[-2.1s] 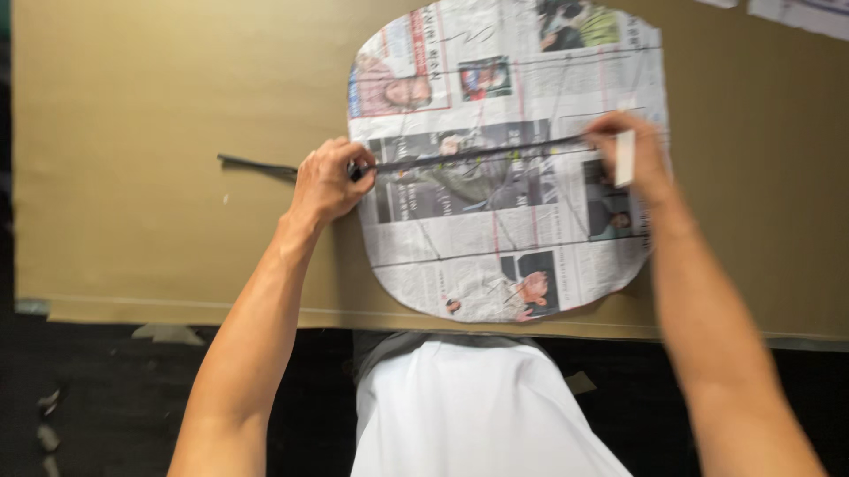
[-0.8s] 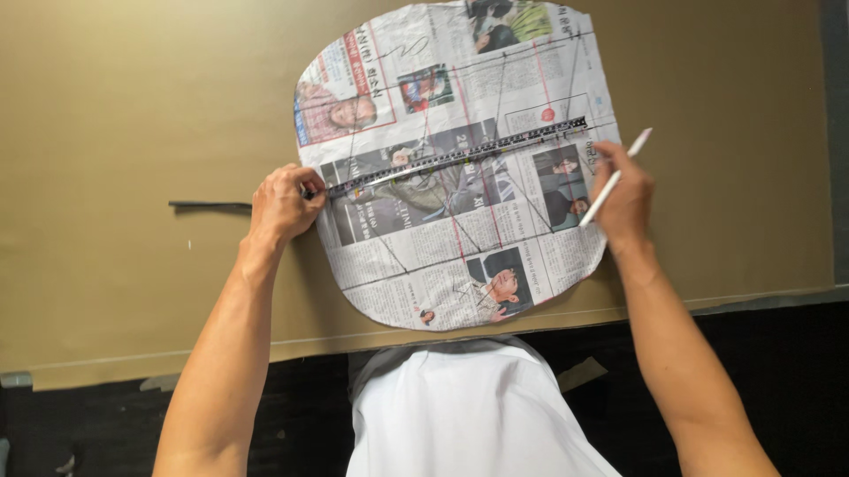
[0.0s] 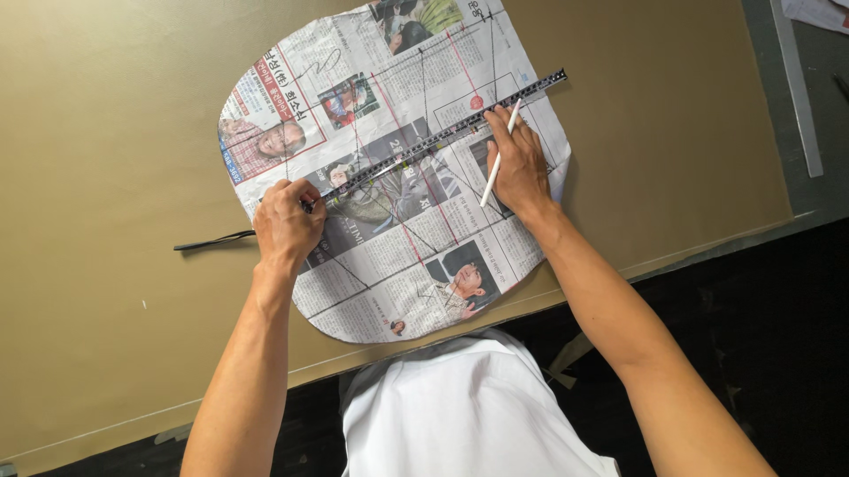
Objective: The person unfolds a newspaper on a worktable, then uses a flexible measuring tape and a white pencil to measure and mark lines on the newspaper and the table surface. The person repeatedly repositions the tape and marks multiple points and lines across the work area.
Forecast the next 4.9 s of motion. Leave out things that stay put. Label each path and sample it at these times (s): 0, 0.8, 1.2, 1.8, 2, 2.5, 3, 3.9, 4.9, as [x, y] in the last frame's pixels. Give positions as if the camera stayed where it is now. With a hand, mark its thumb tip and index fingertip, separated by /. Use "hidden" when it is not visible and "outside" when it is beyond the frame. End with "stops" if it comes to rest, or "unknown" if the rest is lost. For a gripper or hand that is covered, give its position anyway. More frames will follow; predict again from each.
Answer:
tape measure with black strap: [385, 166] [388, 163] [389, 165] [406, 156] [432, 158] [237, 335] [142, 388] [95, 407] [88, 412]
white pencil: [500, 152] [476, 155] [478, 157] [474, 150] [510, 136] [263, 230] [159, 352] [82, 333] [76, 340]
left hand: [318, 202]/[313, 199] [319, 204]/[314, 200] [320, 204]/[316, 199] [349, 189]/[346, 180] [379, 190]/[377, 186] [234, 404]/[231, 405] [142, 403]/[136, 406] [100, 422]/[99, 432] [96, 428]/[88, 428]
right hand: [491, 145]/[490, 113] [478, 163]/[490, 117] [481, 164]/[491, 118] [478, 154]/[488, 114] [499, 136]/[499, 113] [256, 229]/[230, 235] [163, 361]/[108, 368] [37, 359]/[84, 343] [74, 369]/[71, 364]

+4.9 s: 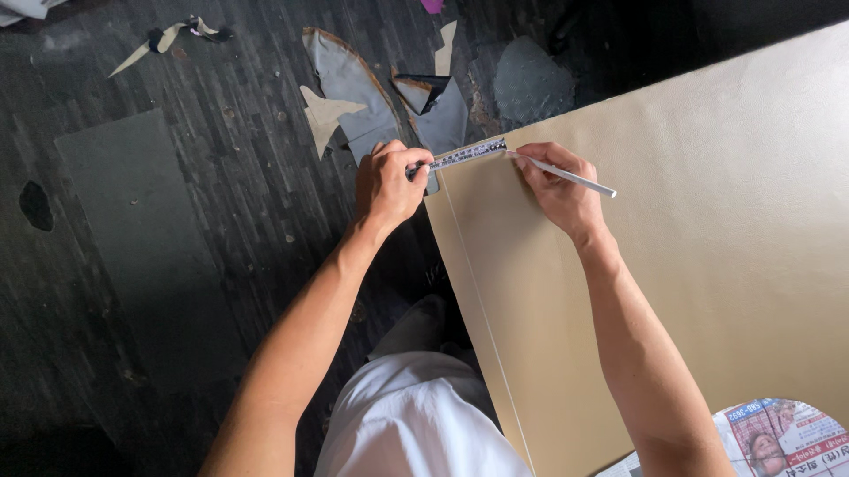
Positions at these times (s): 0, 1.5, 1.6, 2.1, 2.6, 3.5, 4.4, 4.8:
tape measure with black strap: [448, 159] [452, 184] [479, 219] [539, 312] [533, 301] stops
white pencil: [564, 174] [676, 315] [707, 382] [698, 449] [697, 408] [637, 357] [633, 349] [634, 350]
rounded newspaper pattern: [772, 444] [772, 444] [772, 444] [747, 468] outside stops
left hand: [428, 166]/[429, 159] [428, 193]/[430, 186] [453, 229]/[455, 222] [520, 317]/[520, 312] [513, 305]/[511, 302] stops
right hand: [521, 164]/[521, 153] [677, 288]/[677, 264] [703, 349]/[718, 333] [687, 418]/[713, 410] [686, 375]/[704, 359] [605, 324]/[610, 307] [598, 320]/[599, 309] [600, 321]/[601, 311]

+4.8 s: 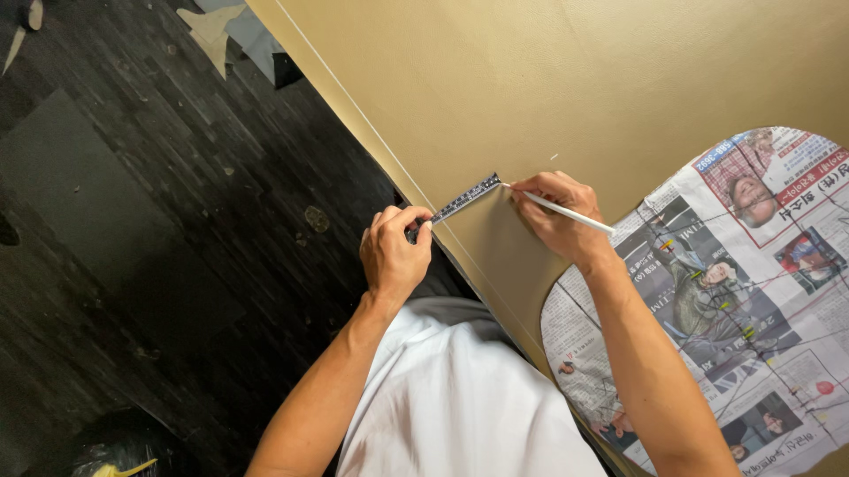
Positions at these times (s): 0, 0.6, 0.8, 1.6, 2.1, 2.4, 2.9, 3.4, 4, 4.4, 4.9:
tape measure with black strap: [448, 209] [447, 208] [448, 204] [441, 216] [621, 286] [655, 311] [647, 274] [648, 271] [607, 197] outside outside
white pencil: [560, 209] [555, 207] [554, 205] [701, 328] [699, 356] [723, 370] [821, 378] [823, 382] [810, 375] [803, 335] [791, 277]
rounded newspaper pattern: [723, 307] [723, 307] [723, 307] [723, 307] [689, 288] [706, 296] stops
left hand: [426, 224]/[427, 218] [427, 225]/[426, 218] [427, 224]/[426, 217] [420, 233]/[419, 223] [590, 279]/[600, 274] [634, 306]/[648, 303] [587, 243]/[592, 232] [581, 235]/[579, 229] [527, 200]/[526, 195] [277, 53]/[270, 51] [275, 18]/[277, 17]
right hand: [516, 196]/[513, 186] [516, 197]/[512, 187] [514, 196]/[512, 188] [724, 281]/[732, 261] [698, 322]/[726, 305] [689, 342]/[710, 329] [793, 345]/[806, 341] [791, 348]/[806, 344] [801, 346]/[817, 339] [819, 324]/[832, 313] [780, 223]/[781, 211]

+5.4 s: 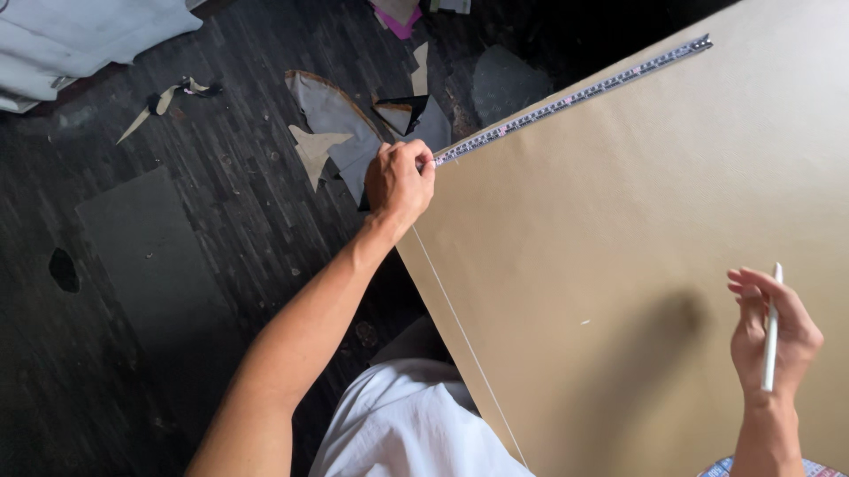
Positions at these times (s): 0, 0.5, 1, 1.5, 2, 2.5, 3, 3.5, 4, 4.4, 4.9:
tape measure with black strap: [537, 115] [518, 87] [514, 73] [513, 89] [515, 90] [514, 88] [514, 82] [516, 88] stops
white pencil: [772, 329] [750, 136] [727, 40] [728, 40] [714, 46] [717, 38] [716, 25] [685, 66] [670, 66] stops
left hand: [431, 166]/[425, 165] [416, 148]/[411, 149] [406, 138]/[403, 136] [413, 142]/[411, 138] stops
right hand: [749, 289]/[743, 282] [722, 87]/[707, 80] [691, 13]/[690, 8] [683, 21]/[679, 22] [669, 29]/[665, 25] [669, 25]/[666, 26] [670, 19]/[665, 22] [645, 46]/[644, 39] [626, 53]/[624, 48] [628, 58]/[624, 54] [626, 61]/[623, 58]

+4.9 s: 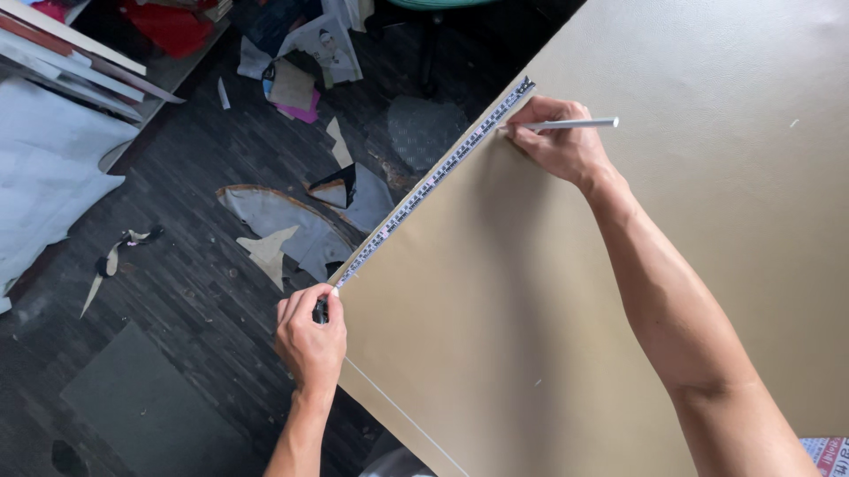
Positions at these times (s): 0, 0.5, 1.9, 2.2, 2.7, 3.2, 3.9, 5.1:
tape measure with black strap: [419, 196] [418, 199] [407, 200] [408, 196] [406, 199] [407, 203] [409, 210] [611, 419]
white pencil: [558, 125] [522, 162] [475, 193] [473, 187] [477, 180] [450, 230] [455, 231] outside
rounded newspaper pattern: [826, 457] [826, 457] [826, 457] [826, 457] [826, 457] [826, 457] [826, 457] outside
left hand: [333, 295]/[329, 290] [332, 296]/[328, 291] [332, 293]/[329, 292] [330, 292]/[326, 291] [331, 293]/[327, 294] [332, 292]/[328, 293] [338, 294]/[335, 301] outside
right hand: [514, 133]/[511, 128] [480, 168]/[471, 160] [431, 200]/[421, 192] [435, 198]/[424, 191] [439, 200]/[430, 194] [407, 243]/[401, 237] [410, 242]/[409, 237] outside

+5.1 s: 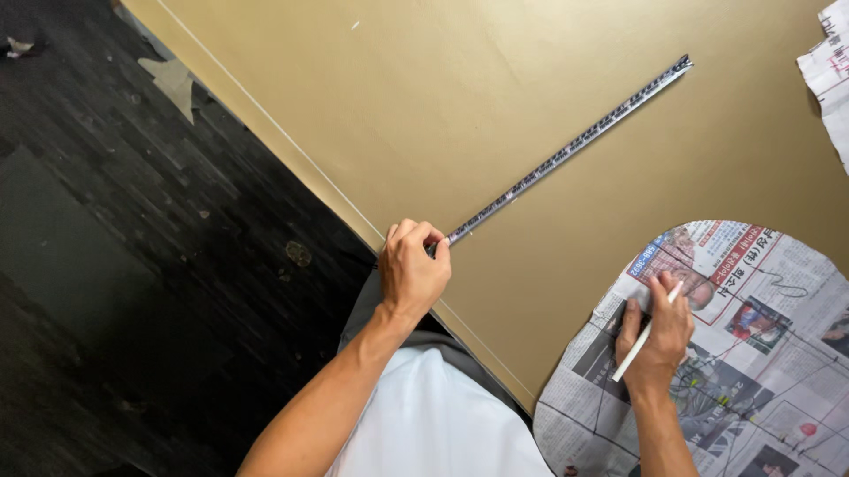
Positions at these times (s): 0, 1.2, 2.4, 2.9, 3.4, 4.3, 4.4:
tape measure with black strap: [537, 174] [523, 174] stops
white pencil: [647, 331] [748, 85] [711, 90] [716, 90] [711, 102] [669, 123] [666, 123]
right hand: [634, 301]/[657, 279] [695, 69]/[684, 68] [661, 86]/[655, 82] [659, 84]/[656, 88] [658, 94]/[652, 95] [615, 119]/[613, 114] [613, 120]/[610, 118]

